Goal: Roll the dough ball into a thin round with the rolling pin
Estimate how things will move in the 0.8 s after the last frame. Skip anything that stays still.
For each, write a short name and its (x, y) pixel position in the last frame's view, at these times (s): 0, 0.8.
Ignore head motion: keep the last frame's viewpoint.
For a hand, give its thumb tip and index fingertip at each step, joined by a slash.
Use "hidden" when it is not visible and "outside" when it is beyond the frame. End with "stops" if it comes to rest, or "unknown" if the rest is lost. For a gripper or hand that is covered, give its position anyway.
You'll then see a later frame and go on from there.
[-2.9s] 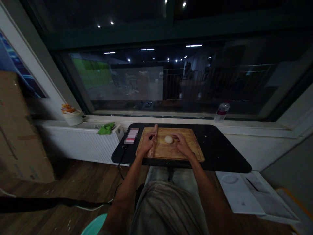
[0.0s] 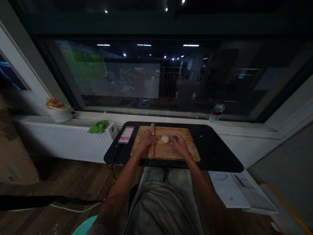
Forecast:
wooden rolling pin with red label: (152, 140) (184, 141)
left hand: (156, 137)/(152, 136) (170, 139)/(165, 134)
right hand: (170, 135)/(170, 136) (179, 133)/(179, 138)

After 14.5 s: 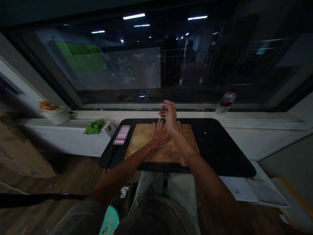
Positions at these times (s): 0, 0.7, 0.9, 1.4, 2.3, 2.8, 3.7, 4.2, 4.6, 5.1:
left hand: (169, 131)/(168, 122) (170, 133)/(169, 125) (170, 133)/(171, 123) (168, 127)/(167, 118) (148, 118)/(150, 116) (138, 116)/(141, 115) (141, 111)/(146, 110) (143, 108)/(147, 106) (167, 129)/(166, 124) (171, 133)/(170, 125)
right hand: (167, 99)/(164, 101) (171, 98)/(167, 100) (169, 97)/(165, 100) (169, 101)/(166, 102) (159, 118)/(159, 116) (149, 135)/(149, 127) (150, 130)/(151, 123) (152, 126)/(154, 122) (167, 114)/(169, 108) (176, 122)/(177, 118)

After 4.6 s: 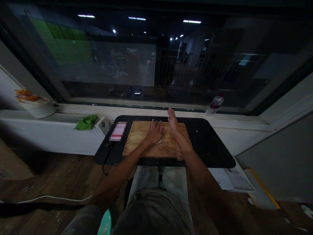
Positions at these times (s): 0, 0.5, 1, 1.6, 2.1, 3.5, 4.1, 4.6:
left hand: (163, 127)/(162, 122) (166, 130)/(165, 123) (165, 125)/(163, 119) (166, 128)/(165, 117) (164, 121)/(163, 115) (143, 114)/(143, 120) (141, 116)/(138, 123) (142, 115)/(140, 122)
right hand: (164, 112)/(165, 106) (172, 121)/(172, 117) (176, 119)/(178, 115) (162, 114)/(162, 110) (167, 113)/(165, 109) (155, 116)/(156, 120) unknown

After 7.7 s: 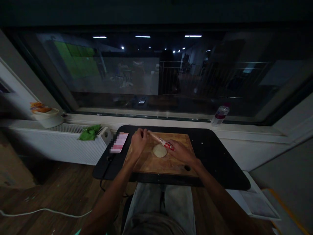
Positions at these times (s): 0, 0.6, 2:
wooden rolling pin with red label: (165, 144) (160, 152) (158, 154)
left hand: (147, 131)/(147, 135) (150, 145)/(152, 141) (152, 147)/(151, 140)

